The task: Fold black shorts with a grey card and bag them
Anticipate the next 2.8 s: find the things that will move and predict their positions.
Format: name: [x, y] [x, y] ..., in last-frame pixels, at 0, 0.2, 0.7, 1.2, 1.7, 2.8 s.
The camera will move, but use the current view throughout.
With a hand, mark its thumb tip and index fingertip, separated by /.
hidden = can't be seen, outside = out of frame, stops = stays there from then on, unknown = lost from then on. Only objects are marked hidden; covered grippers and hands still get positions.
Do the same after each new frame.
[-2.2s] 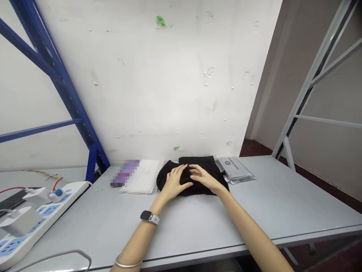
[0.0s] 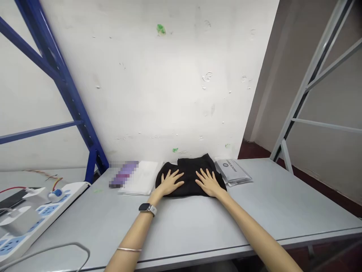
black shorts: [190, 176] [190, 175] hidden hidden hidden [192, 184]
grey card: [232, 170] [232, 170] [232, 170] [232, 169] [228, 169] [181, 177]
right hand: [196, 179]/[196, 171] [196, 180]/[197, 171] [217, 164]/[221, 173] [221, 172]/[221, 168] [222, 174]/[222, 167] [196, 182]/[189, 181]

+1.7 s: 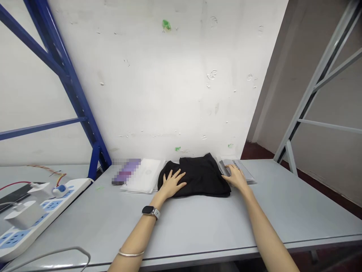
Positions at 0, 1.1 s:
grey card: [232, 169] [183, 177]
right hand: [225, 174]/[225, 167] [199, 182]/[192, 181]

